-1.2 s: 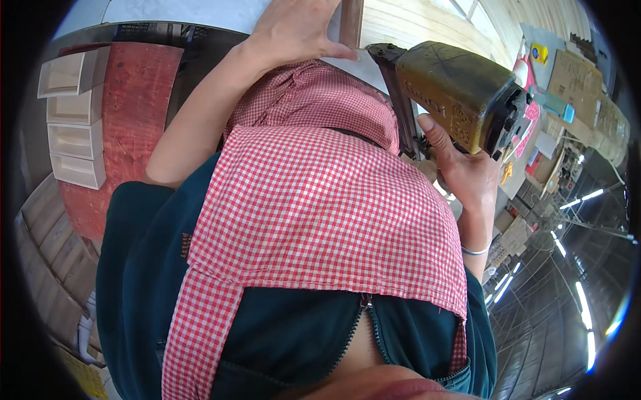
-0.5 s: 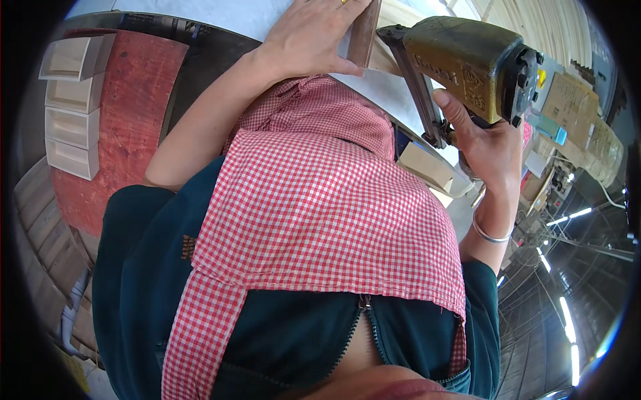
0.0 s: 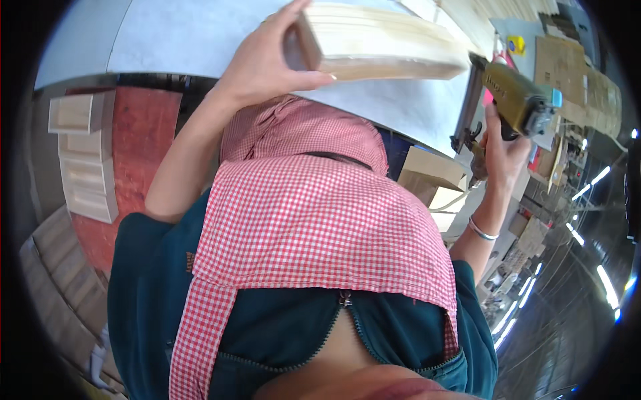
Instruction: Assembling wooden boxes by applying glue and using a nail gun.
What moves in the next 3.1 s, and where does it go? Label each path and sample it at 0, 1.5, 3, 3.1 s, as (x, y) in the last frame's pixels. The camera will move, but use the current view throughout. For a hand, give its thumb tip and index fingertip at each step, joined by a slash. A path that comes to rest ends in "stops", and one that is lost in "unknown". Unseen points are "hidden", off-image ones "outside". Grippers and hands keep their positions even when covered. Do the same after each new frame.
olive pneumatic nail gun: (508, 100) (473, 131) stops
long wooden box: (383, 42) (403, 30) (268, 14) (261, 9)
left hand: (327, 69)/(313, 6) (312, 31)/(301, 34) (166, 22)/(178, 46) (165, 23)/(172, 46)
right hand: (486, 113)/(494, 115) (321, 33)/outside (500, 108)/(499, 111) (499, 106)/(499, 108)

